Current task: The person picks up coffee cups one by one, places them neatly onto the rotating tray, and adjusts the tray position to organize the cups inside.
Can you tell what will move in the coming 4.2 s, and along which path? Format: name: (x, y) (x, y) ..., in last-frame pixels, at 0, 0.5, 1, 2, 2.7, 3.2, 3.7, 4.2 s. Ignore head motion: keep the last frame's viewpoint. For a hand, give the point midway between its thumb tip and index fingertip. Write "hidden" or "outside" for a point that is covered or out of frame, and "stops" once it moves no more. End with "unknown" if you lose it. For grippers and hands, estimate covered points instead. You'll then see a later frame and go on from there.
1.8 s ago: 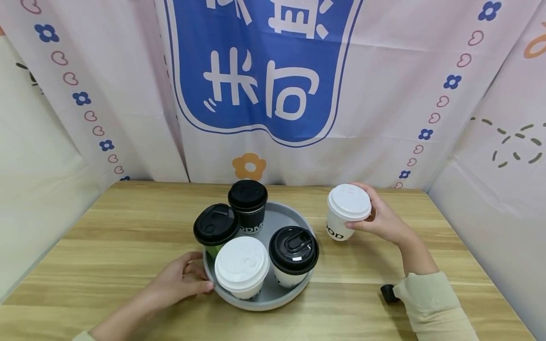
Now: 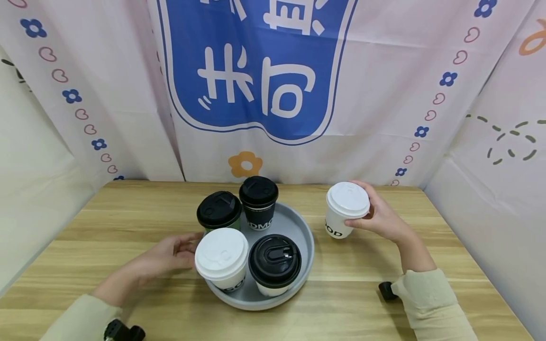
white coffee cup with white lid and black lettering: (346, 210) (345, 210) (343, 210) (348, 208) (352, 203) (344, 204) (330, 206) (314, 215)
left hand: (195, 246) (195, 257) (198, 276) (203, 275) (201, 269) (200, 266) (199, 261) (199, 261)
right hand: (339, 202) (339, 201) (337, 202) (342, 200) (346, 196) (339, 197) (325, 200) (309, 208)

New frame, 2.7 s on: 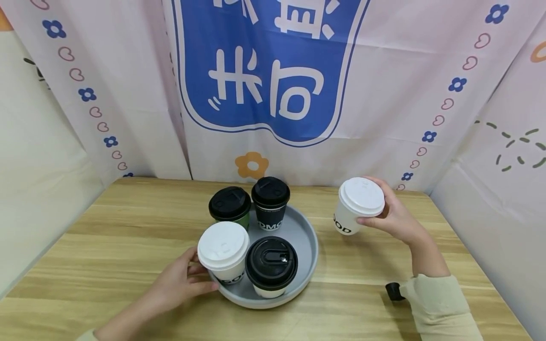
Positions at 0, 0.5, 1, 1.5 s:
white coffee cup with white lid and black lettering: (357, 206) (350, 207) (336, 208) (320, 216)
right hand: (351, 199) (345, 199) (331, 202) (315, 209)

